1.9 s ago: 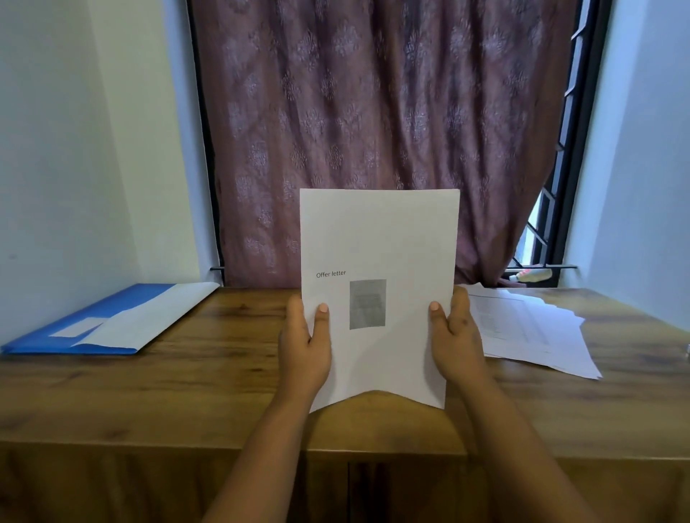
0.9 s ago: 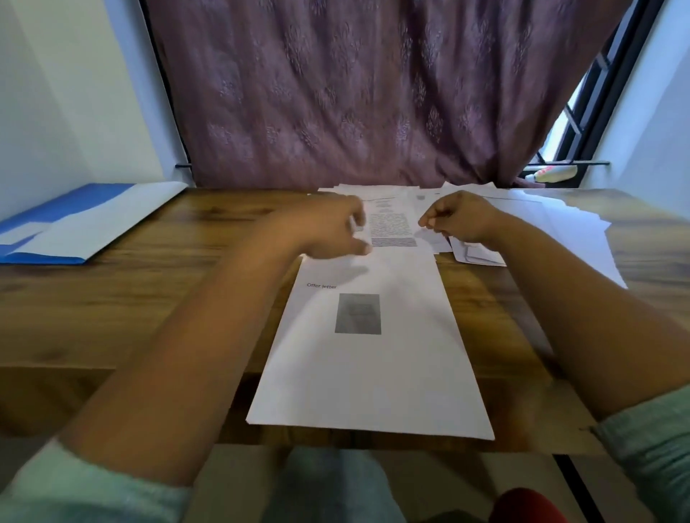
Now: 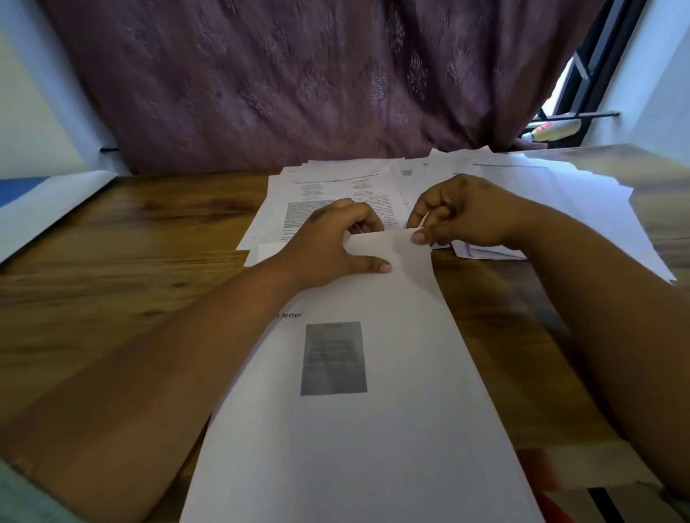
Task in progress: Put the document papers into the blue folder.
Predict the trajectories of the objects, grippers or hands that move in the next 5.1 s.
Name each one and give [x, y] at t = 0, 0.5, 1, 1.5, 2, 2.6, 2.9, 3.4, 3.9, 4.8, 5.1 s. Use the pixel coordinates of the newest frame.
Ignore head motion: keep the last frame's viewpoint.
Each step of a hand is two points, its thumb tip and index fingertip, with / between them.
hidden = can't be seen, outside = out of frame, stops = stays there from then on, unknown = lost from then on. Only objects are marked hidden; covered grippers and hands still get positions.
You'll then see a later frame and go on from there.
stack of internship papers with offer letter: [356, 372] [367, 376] [356, 391] [343, 396] [340, 390] [336, 386] [336, 391] [339, 402] [335, 409] [360, 374] [336, 397]
white sheet with short text: hidden hidden hidden hidden hidden hidden [437, 279] [468, 216] [466, 169] [413, 225] hidden
left hand: [393, 264]/[381, 229] [371, 242]/[369, 229] [344, 265]/[357, 264] [347, 275]/[357, 267] [339, 273]/[352, 271] [334, 259]/[343, 248] [328, 257]/[337, 250] [323, 255]/[339, 251] [299, 236]/[308, 218] [330, 206]/[340, 182] [342, 263]/[363, 218]
right hand: [412, 238]/[409, 230] [413, 186]/[406, 216] [414, 253]/[404, 235] [408, 203]/[404, 231] [405, 261]/[409, 243] [404, 228]/[408, 228] [431, 150]/[437, 166] [548, 175]/[551, 179] [561, 150]/[562, 141] [425, 272]/[420, 266] [409, 217]/[402, 249]

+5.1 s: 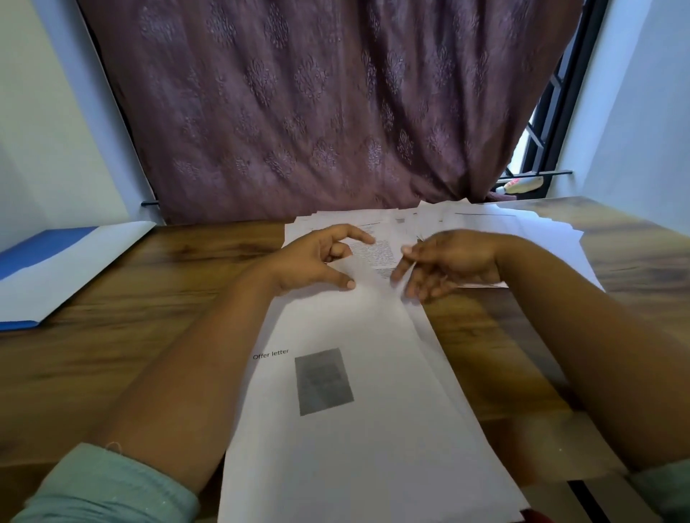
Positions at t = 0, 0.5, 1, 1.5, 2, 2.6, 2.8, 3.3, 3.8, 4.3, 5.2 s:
stack of internship papers with offer letter: [354, 388] [353, 400] [352, 394] [350, 395] [351, 391] [348, 388] [349, 390] [348, 392] [348, 392] [349, 389] [353, 430]
SRU title sheet: hidden hidden hidden hidden hidden hidden hidden [387, 290] [424, 299] [430, 239] [353, 358]
left hand: [353, 290]/[369, 256] [347, 309]/[352, 303] [357, 299]/[361, 279] [340, 309]/[327, 279] [345, 305]/[325, 278] [334, 296]/[339, 287] [335, 296]/[342, 289] [334, 300]/[340, 288] [325, 289]/[338, 278] [318, 293]/[336, 276] [258, 219]/[260, 223]
right hand: [403, 254]/[399, 279] [398, 292]/[400, 283] [393, 273]/[398, 282] [394, 283]/[397, 275] [390, 267]/[396, 261] [411, 235]/[402, 247] [404, 256]/[400, 258] [391, 279]/[392, 264] [438, 204]/[439, 207] [445, 250]/[451, 236] [372, 314]/[350, 296]

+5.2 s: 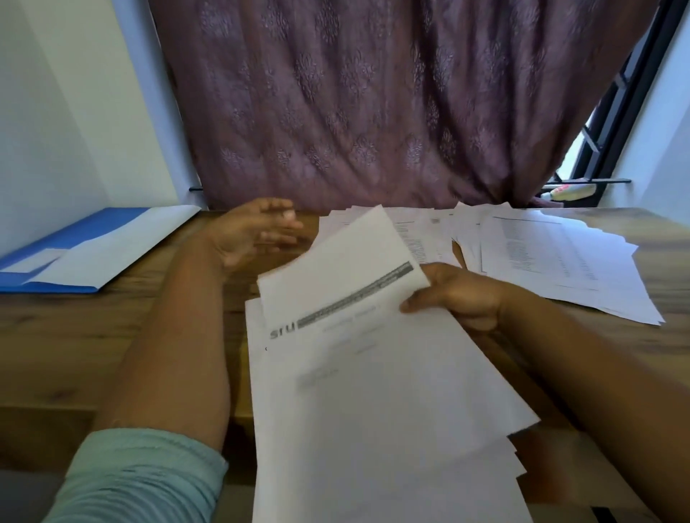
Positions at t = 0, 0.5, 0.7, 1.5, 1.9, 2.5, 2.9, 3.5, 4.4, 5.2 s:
stack of internship papers with offer letter: [372, 421] [369, 402] [367, 399] [361, 380] [360, 385] [362, 381] [357, 377] [355, 390] stops
SRU title sheet: [377, 350] [369, 397] [368, 394] [357, 376] [341, 386] [342, 383] [347, 379] [344, 385] stops
left hand: [297, 208]/[298, 213] [326, 307]/[346, 287] [325, 316]/[337, 302] [326, 299]/[328, 278] [311, 284]/[310, 271] [324, 291]/[337, 264] [320, 289]/[343, 265] [329, 288]/[328, 284] [330, 291]/[336, 287] [330, 283]/[345, 278]
right hand: [400, 310]/[379, 290] [392, 263]/[384, 285] [376, 261]/[378, 269] [388, 230]/[378, 252] [372, 276]/[379, 261] [375, 272]/[384, 258] [378, 253]/[371, 263] [390, 271]/[399, 275] [399, 279]/[415, 279] [418, 298]/[422, 284]

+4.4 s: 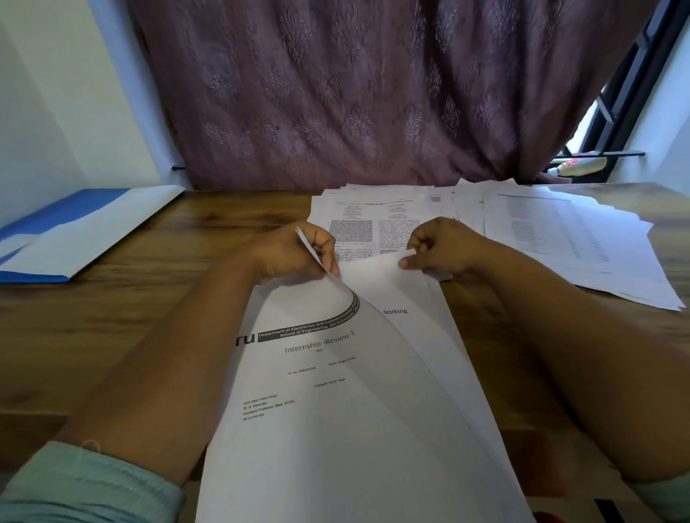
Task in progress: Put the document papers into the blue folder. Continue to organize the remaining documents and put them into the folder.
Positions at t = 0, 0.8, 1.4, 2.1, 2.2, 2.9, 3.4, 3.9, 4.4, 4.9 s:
stack of internship papers with offer letter: [350, 383] [351, 384] [350, 370] [391, 247] [395, 189] [406, 199] [294, 224] [213, 235] [212, 234] [206, 233]
SRU title sheet: [340, 380] [341, 381] [344, 370] [388, 243] [394, 193] [406, 199] [294, 224] [213, 235] [212, 234] [206, 233]
stack of two-column article pages: [375, 226] [375, 226] [375, 226] [375, 226] [375, 226] [375, 226] [375, 226] [375, 226] [375, 226] [347, 223]
left hand: [322, 277]/[327, 274] [321, 269]/[337, 264] [335, 275]/[351, 251] [301, 165]/[217, 153] [319, 166]/[297, 157] [288, 185]/[284, 187] [212, 252]/[203, 229] [157, 244]/[151, 232] [160, 239]/[155, 220] [348, 219]/[312, 208]
right hand: [396, 263]/[413, 263] [416, 284]/[421, 269] [409, 231]/[393, 236] [465, 191]/[478, 155] [494, 135]/[511, 89] [529, 173]/[534, 159] [348, 234]/[371, 205] [248, 252]/[251, 252] [233, 236]/[250, 232] [400, 231]/[430, 233]

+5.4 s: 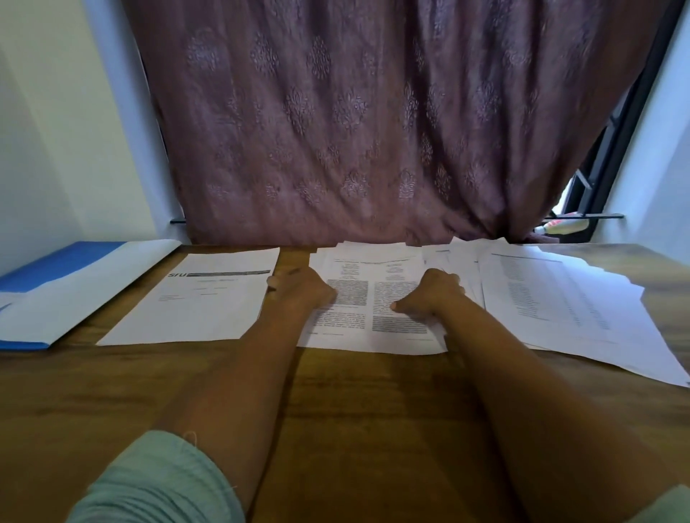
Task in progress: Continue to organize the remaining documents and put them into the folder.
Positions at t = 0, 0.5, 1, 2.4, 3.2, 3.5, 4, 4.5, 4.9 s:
stack of two-column article pages: [370, 298] [363, 297] [364, 221] [375, 404] [372, 430] [375, 424] [375, 426] [377, 433] [371, 452]
left hand: [335, 289]/[310, 271] [331, 297]/[326, 286] [333, 232]/[316, 214] [293, 339]/[276, 308] [321, 362]/[293, 319] [412, 341]/[380, 303] [404, 354]/[381, 306] [392, 329]/[379, 322] [351, 342]/[379, 343]
right hand: [386, 303]/[410, 285] [406, 288]/[409, 281] [418, 229]/[432, 214] [417, 341]/[421, 323] [440, 339]/[448, 296] [424, 285]/[418, 294] [422, 290]/[415, 299] [430, 290]/[417, 293] [420, 296]/[421, 305]

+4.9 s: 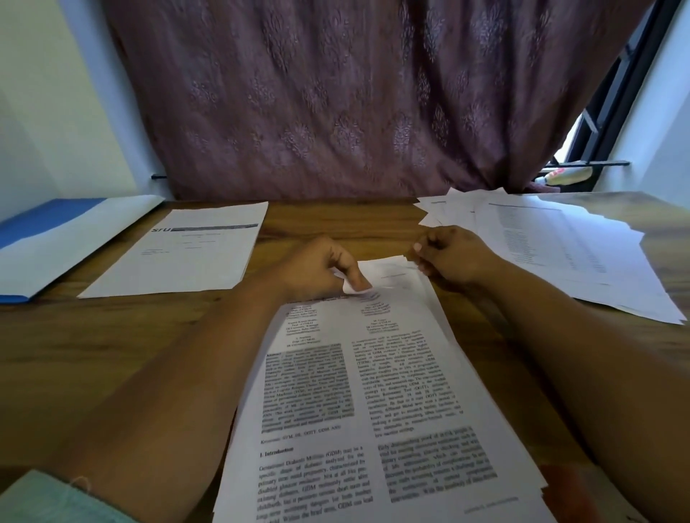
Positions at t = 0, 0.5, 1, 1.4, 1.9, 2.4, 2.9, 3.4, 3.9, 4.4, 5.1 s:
stack of two-column article pages: [361, 394] [362, 391] [367, 392] [379, 390] [380, 389] [343, 433] [332, 445] [336, 436] [344, 427] [344, 428] [348, 421]
AI detection report sheet: hidden [387, 268] [409, 271] [425, 259] [475, 105] [394, 367] [399, 398] [400, 406] [396, 410] [394, 409] [392, 403]
mostly blank white sheet: hidden hidden hidden hidden hidden hidden hidden hidden [401, 268] [405, 272] [398, 241]
left hand: [340, 290]/[368, 289] [357, 294]/[366, 287] [367, 291]/[366, 280] [361, 269]/[364, 271] [350, 295]/[348, 261] [314, 279]/[301, 283] [336, 263]/[331, 290] [328, 308]/[342, 297] [330, 300]/[340, 287] [329, 306]/[343, 291] [334, 282]/[340, 284]
right hand: [412, 243]/[413, 253] [402, 266]/[411, 231] [406, 260]/[407, 234] [442, 213]/[449, 207] [563, 125]/[568, 106] [439, 324]/[439, 275] [463, 358]/[414, 337] [406, 242]/[408, 241] [397, 247]/[404, 241] [421, 225]/[410, 242] [426, 242]/[423, 236]

